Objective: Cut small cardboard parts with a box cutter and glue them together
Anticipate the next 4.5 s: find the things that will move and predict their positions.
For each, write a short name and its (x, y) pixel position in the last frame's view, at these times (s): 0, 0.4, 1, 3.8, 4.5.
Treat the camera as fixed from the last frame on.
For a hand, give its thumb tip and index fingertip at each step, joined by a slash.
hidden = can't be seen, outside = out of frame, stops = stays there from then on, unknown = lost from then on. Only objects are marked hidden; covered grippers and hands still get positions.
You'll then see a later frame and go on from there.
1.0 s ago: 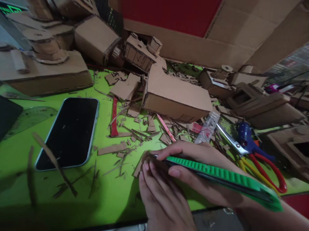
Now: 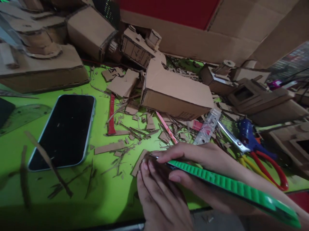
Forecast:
green box cutter: (220, 183) (221, 182) (221, 181) (233, 191) (235, 189)
left hand: (168, 189)/(165, 170) (166, 189)/(159, 169) (167, 187)/(164, 171) stops
right hand: (169, 174)/(158, 166) (169, 172)/(160, 165) (171, 176)/(161, 166) (180, 181)/(169, 170) (183, 180)/(174, 172)

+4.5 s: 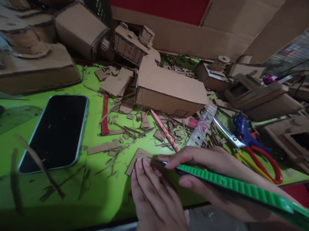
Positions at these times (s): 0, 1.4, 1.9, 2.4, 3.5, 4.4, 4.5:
green box cutter: (227, 185) (231, 191) (234, 187) (241, 189) (227, 194) (213, 198) (214, 197)
right hand: (177, 177)/(168, 170) (181, 178)/(174, 170) (183, 179)/(175, 174) (187, 176)/(178, 168) (177, 171)/(168, 161) (171, 174)/(163, 163) (171, 176)/(163, 162)

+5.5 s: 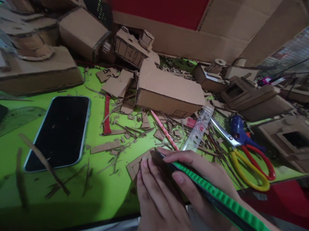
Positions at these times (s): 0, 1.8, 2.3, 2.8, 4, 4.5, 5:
green box cutter: (211, 192) (206, 194) (201, 195) (209, 198) (203, 199) (222, 205) (215, 205)
right hand: (171, 173)/(164, 162) (171, 171)/(163, 161) (170, 172)/(161, 165) (173, 175)/(163, 167) (178, 178)/(167, 171) (182, 177)/(174, 172) (178, 178)/(167, 169)

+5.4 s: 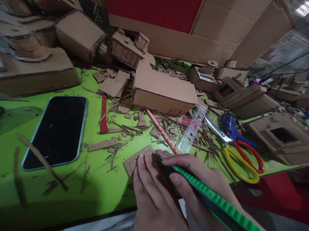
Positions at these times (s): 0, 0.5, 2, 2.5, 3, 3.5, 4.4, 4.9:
green box cutter: (205, 193) (195, 194) (195, 195) (194, 195) (196, 198) (196, 200) (194, 197) (196, 202)
left hand: (168, 192)/(162, 168) (168, 190)/(166, 169) (170, 193)/(166, 168) (173, 195)/(169, 171) (171, 190)/(165, 170) (170, 190)/(165, 174) (170, 190)/(161, 170) (172, 191)/(163, 171)
right hand: (169, 172)/(161, 165) (169, 172)/(159, 165) (170, 175)/(160, 168) (168, 174)/(159, 170) (171, 178)/(161, 172) (173, 177)/(163, 174) (174, 184)/(164, 179) (173, 179)/(162, 181)

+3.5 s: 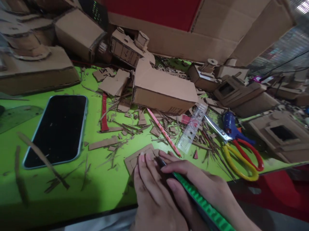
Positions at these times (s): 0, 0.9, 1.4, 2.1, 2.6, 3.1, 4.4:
green box cutter: (196, 197) (193, 194) (195, 198) (233, 198) (233, 203) (209, 190) (202, 194)
small flat cardboard piece with marked outline: (141, 162) (141, 162) (142, 162) (153, 159) (149, 161) (144, 161) (145, 162)
left hand: (170, 188)/(165, 172) (170, 188)/(161, 169) (172, 189)/(163, 170) (130, 199)/(157, 161) (143, 194)/(159, 171) (139, 193)/(156, 174) (141, 197)/(154, 175)
right hand: (173, 175)/(163, 172) (174, 182)/(164, 177) (173, 177)/(162, 178) (187, 174)/(179, 163) (184, 182)/(179, 170) (166, 174)/(158, 159) (162, 172)/(152, 161)

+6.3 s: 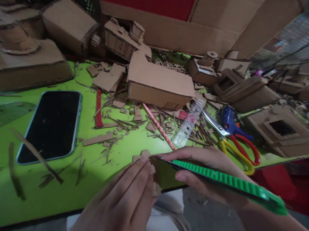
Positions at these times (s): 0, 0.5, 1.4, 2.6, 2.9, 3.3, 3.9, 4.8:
green box cutter: (217, 178) (222, 178) (198, 197) (237, 202) (222, 195) (210, 198) (202, 201) (206, 209)
small flat cardboard piece with marked outline: (146, 167) (146, 166) (147, 165) (149, 166) (152, 163) stops
left hand: (147, 194)/(157, 177) (145, 197)/(156, 177) (146, 197)/(155, 180) (135, 199)/(156, 176) (148, 189)/(162, 167) (145, 190)/(159, 168) (145, 192)/(157, 169) (147, 192)/(158, 165)
right hand: (175, 174)/(164, 161) (164, 170)/(154, 164) (170, 174)/(162, 163) (186, 176)/(177, 167) (178, 168)/(169, 161) (170, 173)/(162, 161) (168, 171)/(160, 160) (180, 183)/(168, 171)

